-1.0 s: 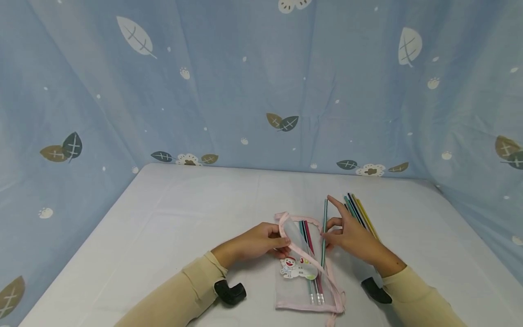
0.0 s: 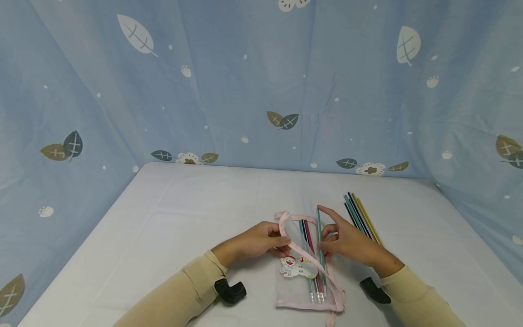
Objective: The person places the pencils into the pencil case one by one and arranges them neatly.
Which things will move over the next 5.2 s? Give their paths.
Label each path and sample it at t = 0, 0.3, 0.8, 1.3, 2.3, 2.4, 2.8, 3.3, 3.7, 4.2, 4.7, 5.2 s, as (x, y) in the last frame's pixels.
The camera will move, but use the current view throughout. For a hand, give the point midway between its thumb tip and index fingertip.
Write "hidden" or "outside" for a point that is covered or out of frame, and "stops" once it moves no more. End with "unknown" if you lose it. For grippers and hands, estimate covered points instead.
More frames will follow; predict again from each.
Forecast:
right hand: (317, 226) (316, 228) (310, 237) (309, 248) (310, 252) (309, 252) (309, 250) (317, 235) (324, 225) (340, 210) (344, 210) (344, 215)

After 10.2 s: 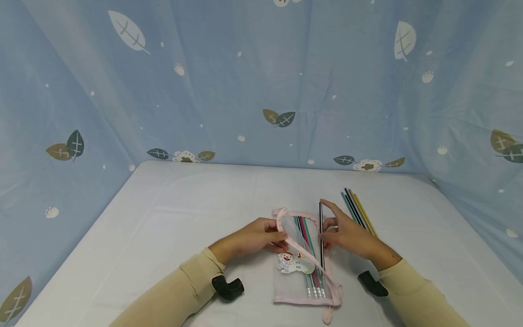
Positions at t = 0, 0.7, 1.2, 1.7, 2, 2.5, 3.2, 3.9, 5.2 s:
black-and-white striped pencil: (321, 244) (320, 249) (319, 253) stops
right hand: (319, 218) (315, 224) (313, 226) (311, 227) (310, 228) (308, 241) (308, 244) (311, 238) (336, 208)

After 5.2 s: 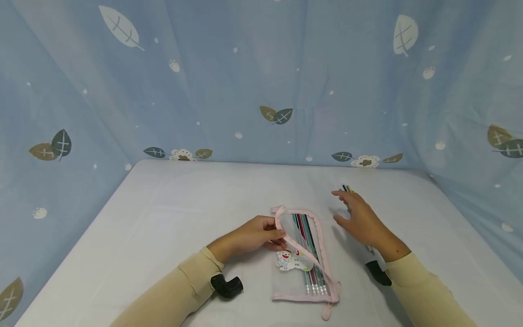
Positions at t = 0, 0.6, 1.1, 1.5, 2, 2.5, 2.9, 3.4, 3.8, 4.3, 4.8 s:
teal striped pencil: (354, 217) (354, 217) (352, 223) (349, 222) (344, 223) (344, 218) (342, 213) (338, 211) (331, 214) (321, 224) (318, 232)
right hand: (335, 206) (338, 209) (340, 210) (340, 213) (340, 213) (340, 209) (339, 200) (339, 193) (334, 194) (323, 202) (317, 210)

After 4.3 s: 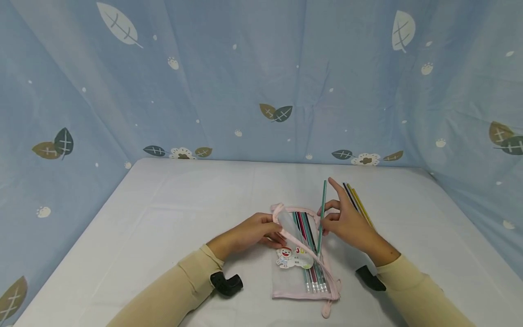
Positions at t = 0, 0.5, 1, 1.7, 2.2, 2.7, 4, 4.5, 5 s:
teal striped pencil: (321, 223) (319, 231) (317, 238) (314, 243) (314, 243) (313, 243) (313, 247) stops
right hand: (324, 200) (317, 208) (315, 210) (309, 218) (309, 218) (308, 218) (305, 223) (303, 226) (301, 232)

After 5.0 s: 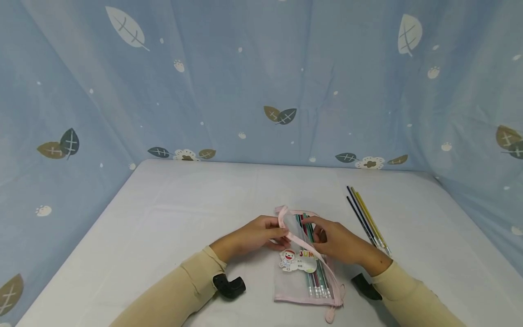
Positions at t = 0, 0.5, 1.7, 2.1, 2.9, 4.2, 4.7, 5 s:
black pencil: (361, 223) (361, 223) (361, 223) (362, 225) (358, 225) (352, 217) (349, 216) (346, 214)
right hand: (304, 235) (310, 227) (351, 218) (355, 215) (356, 219) (348, 212) (344, 211) (342, 210)

